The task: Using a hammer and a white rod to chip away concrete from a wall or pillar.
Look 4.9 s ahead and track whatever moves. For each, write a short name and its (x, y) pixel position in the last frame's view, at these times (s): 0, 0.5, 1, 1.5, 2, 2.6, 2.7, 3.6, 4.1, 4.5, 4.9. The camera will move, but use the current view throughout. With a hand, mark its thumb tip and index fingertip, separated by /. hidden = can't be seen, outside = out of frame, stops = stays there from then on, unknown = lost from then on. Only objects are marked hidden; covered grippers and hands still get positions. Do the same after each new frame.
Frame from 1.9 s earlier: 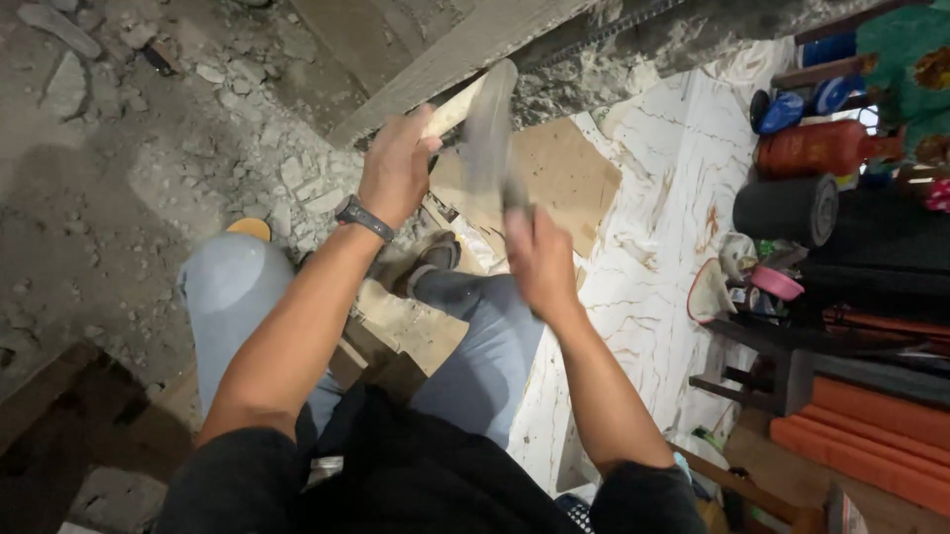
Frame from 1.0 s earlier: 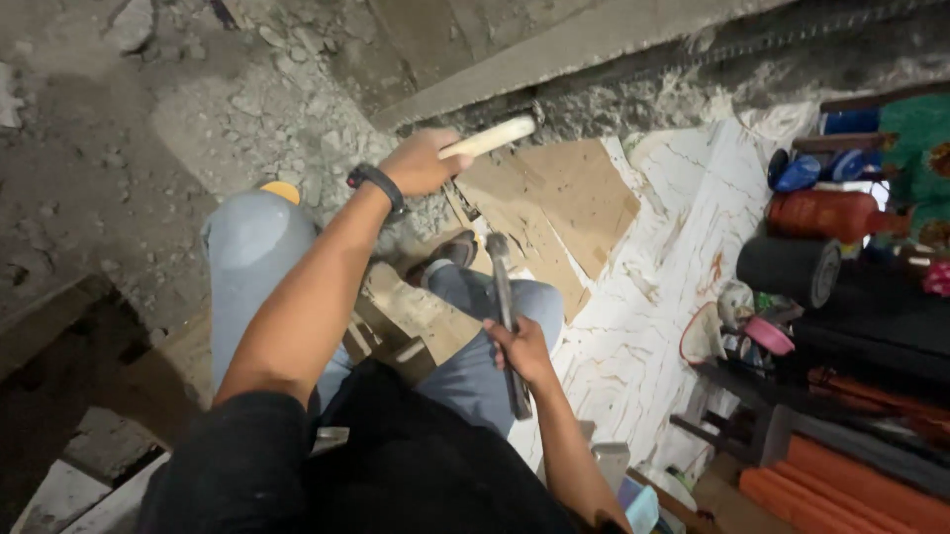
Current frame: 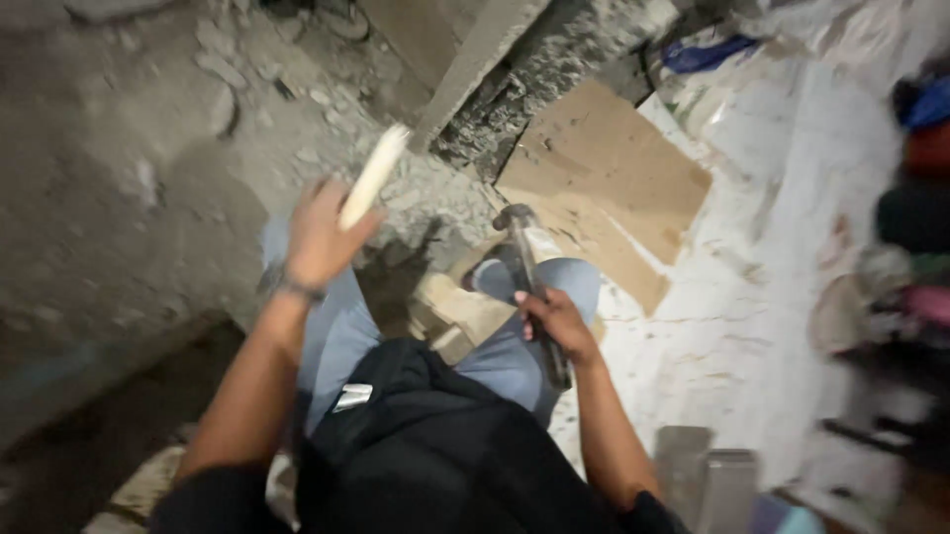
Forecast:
claw hammer: (533, 283) (521, 293) (523, 297) (522, 298) (520, 305) (590, 254) (596, 249) (540, 211) (484, 200) (497, 211) (509, 195)
white rod: (373, 178) (346, 262) (346, 270) (353, 269) (352, 272) (442, 205) (456, 184) (483, 128) (447, 143) (459, 154) (483, 131)
left hand: (385, 211)/(354, 209) (341, 290)/(330, 267) (346, 297)/(330, 274) (352, 293)/(334, 273) (353, 294)/(334, 273) (416, 223)/(418, 207) (433, 205)/(434, 185) (462, 146)/(456, 133) (438, 168)/(433, 168) (435, 182)/(437, 159) (460, 158)/(459, 139)
right hand: (520, 298)/(526, 315) (506, 306)/(512, 318) (509, 313)/(520, 321) (508, 313)/(519, 322) (504, 313)/(517, 323) (536, 281)/(542, 293) (542, 267)/(548, 288) (524, 220)/(504, 227) (493, 193)/(471, 226) (478, 214)/(475, 231) (489, 205)/(486, 225)

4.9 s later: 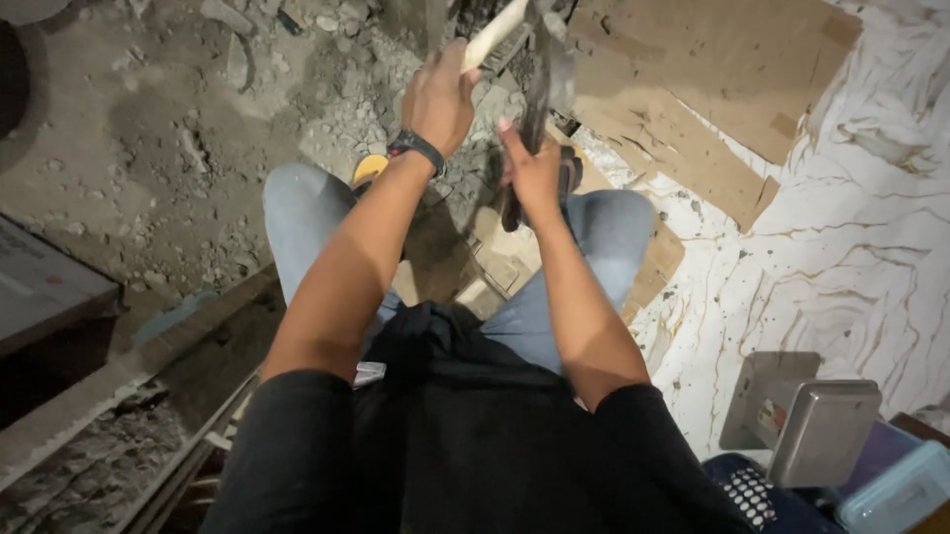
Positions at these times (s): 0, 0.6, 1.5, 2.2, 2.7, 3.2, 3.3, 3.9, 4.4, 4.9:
claw hammer: (533, 116) (530, 130) (564, 121) (551, 107) (550, 202) (537, 201) (531, 193) (623, 194) (572, 169) (585, 167)
white rod: (491, 36) (477, 16) (505, 23) (473, 96) (389, 164) (366, 196) (378, 196) (373, 205) (474, 127) (523, 70)
left hand: (468, 77)/(463, 52) (440, 47)/(437, 36) (478, 66)/(465, 51) (452, 120)/(450, 117) (384, 192)/(371, 187) (360, 227)/(346, 216) (365, 228)/(351, 218) (357, 235)/(350, 212) (468, 174)/(458, 152) (509, 98)/(495, 118)
right hand: (509, 133)/(510, 158) (511, 143)/(507, 174) (562, 148)/(524, 165) (534, 117)/(518, 157) (546, 173)/(541, 189) (544, 173)/(541, 185) (533, 175)/(533, 186) (605, 200)/(601, 200) (554, 163)/(548, 175) (592, 158)/(553, 185)

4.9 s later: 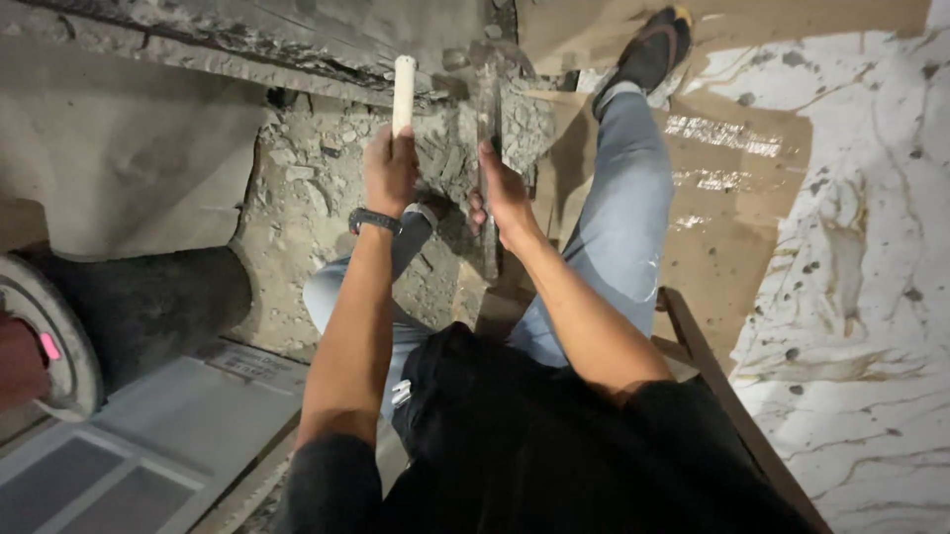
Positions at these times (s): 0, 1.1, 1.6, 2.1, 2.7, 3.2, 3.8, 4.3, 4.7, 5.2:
claw hammer: (490, 148) (520, 119) (494, 129) (485, 141) (482, 154) (484, 142) (495, 138) (526, 132) (522, 134) (503, 139)
white rod: (402, 101) (396, 84) (407, 107) (421, 90) (421, 91) (421, 92) (415, 82) (421, 80) stops
left hand: (405, 131)/(410, 152) (396, 114)/(409, 130) (403, 138)/(411, 154) (419, 118)/(425, 123) (406, 106)/(412, 115) (416, 107)/(424, 130) (415, 103)/(422, 122) (416, 104)/(422, 126) (413, 103)/(417, 129) (414, 102)/(426, 120)
right hand: (484, 140)/(475, 181) (515, 135)/(471, 167) (508, 128)/(472, 171) (490, 138)/(465, 181) (493, 126)/(467, 155) (492, 135)/(473, 177) (504, 129)/(485, 129) (531, 125)/(493, 160) (532, 124)/(494, 164) (511, 131)/(481, 166)

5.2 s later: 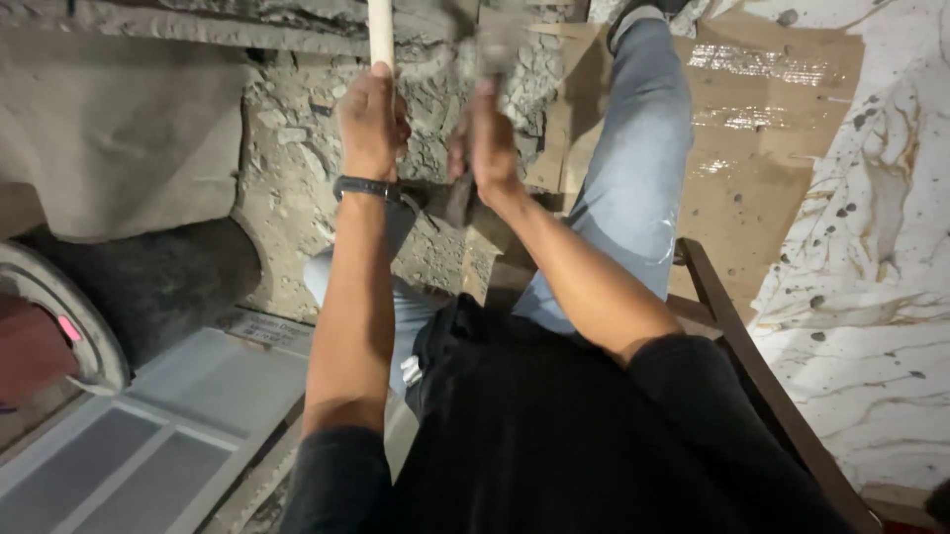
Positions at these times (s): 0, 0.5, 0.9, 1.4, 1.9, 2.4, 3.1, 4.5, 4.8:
claw hammer: (481, 101) (455, 103) (459, 98) (457, 102) (463, 110) (490, 92) (474, 98) (489, 102) (537, 80)
left hand: (377, 67)/(395, 86) (370, 64)/(389, 82) (376, 67)/(395, 78) (375, 75)/(390, 89) (363, 75)/(388, 79) (388, 65)/(408, 80) (388, 59)/(420, 71) (393, 58)/(419, 72) (380, 61)/(408, 75)
right hand: (487, 90)/(461, 136) (454, 98)/(444, 151) (476, 90)/(456, 142) (464, 95)/(455, 157) (463, 98)/(463, 156) (515, 77)/(477, 135) (499, 71)/(462, 119) (526, 65)/(496, 129) (566, 43)/(516, 95)

